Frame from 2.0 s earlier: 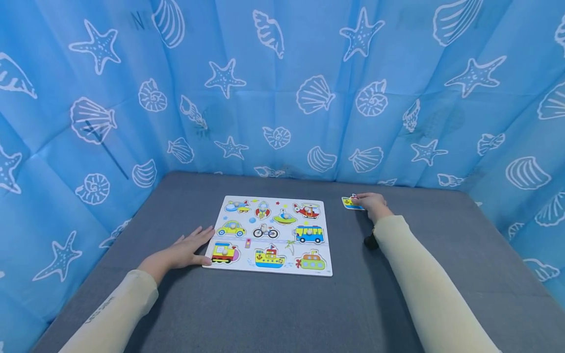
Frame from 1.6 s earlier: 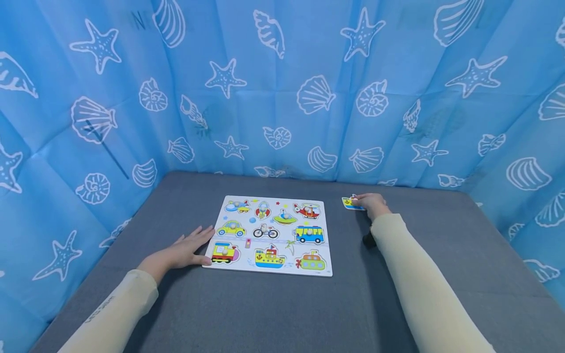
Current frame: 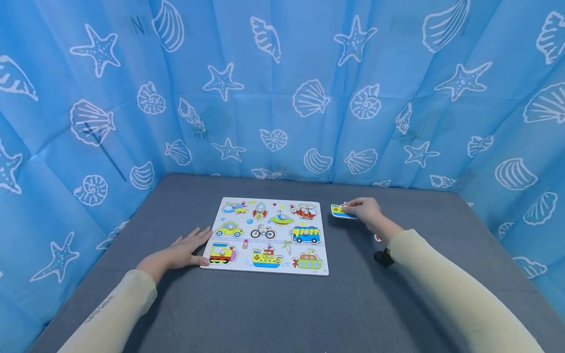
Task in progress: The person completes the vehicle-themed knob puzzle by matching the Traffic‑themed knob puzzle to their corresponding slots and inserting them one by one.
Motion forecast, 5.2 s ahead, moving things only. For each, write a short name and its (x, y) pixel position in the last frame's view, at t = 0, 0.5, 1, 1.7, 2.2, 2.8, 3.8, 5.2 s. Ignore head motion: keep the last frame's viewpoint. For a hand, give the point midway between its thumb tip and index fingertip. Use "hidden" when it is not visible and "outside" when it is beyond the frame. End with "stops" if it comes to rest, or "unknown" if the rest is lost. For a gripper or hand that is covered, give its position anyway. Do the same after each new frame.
blue and yellow ship puzzle piece: (344, 211) (339, 220) (335, 225) (321, 240) (309, 247) (292, 257) (269, 257) (266, 258)
right hand: (351, 208) (344, 217) (339, 223) (325, 236) (313, 245) (296, 254) (275, 256) (323, 244)

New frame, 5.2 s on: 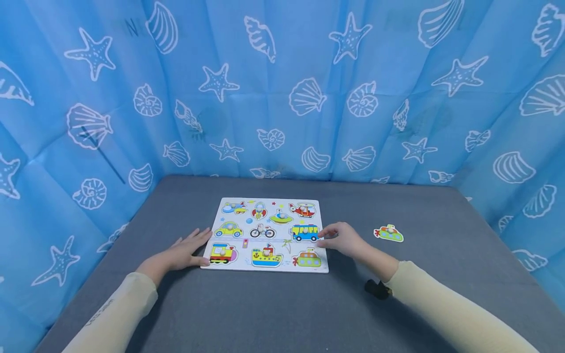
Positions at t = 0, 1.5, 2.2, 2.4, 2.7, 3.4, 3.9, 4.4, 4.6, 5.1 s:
green submarine puzzle piece: (389, 233) (389, 235) (383, 232) (380, 232) (373, 234) (358, 238) (349, 242) (339, 250) (332, 254) (312, 259)
right hand: (322, 242) (396, 231) (389, 230) (385, 230) (378, 232) (364, 237) (354, 240) (343, 248) (337, 252) (320, 257)

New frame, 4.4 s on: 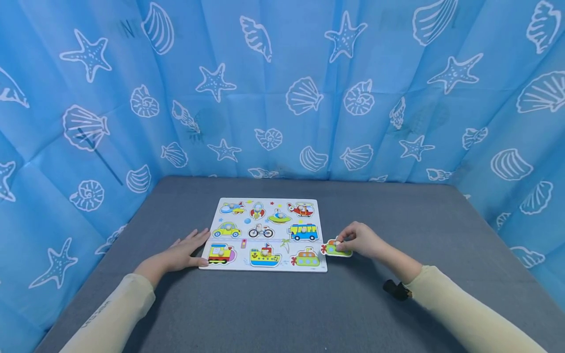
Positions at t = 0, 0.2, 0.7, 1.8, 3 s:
green submarine puzzle piece: (337, 249) (331, 252) (311, 259) (306, 259) (307, 260)
right hand: (342, 247) (335, 250) (318, 256) (312, 257) unknown

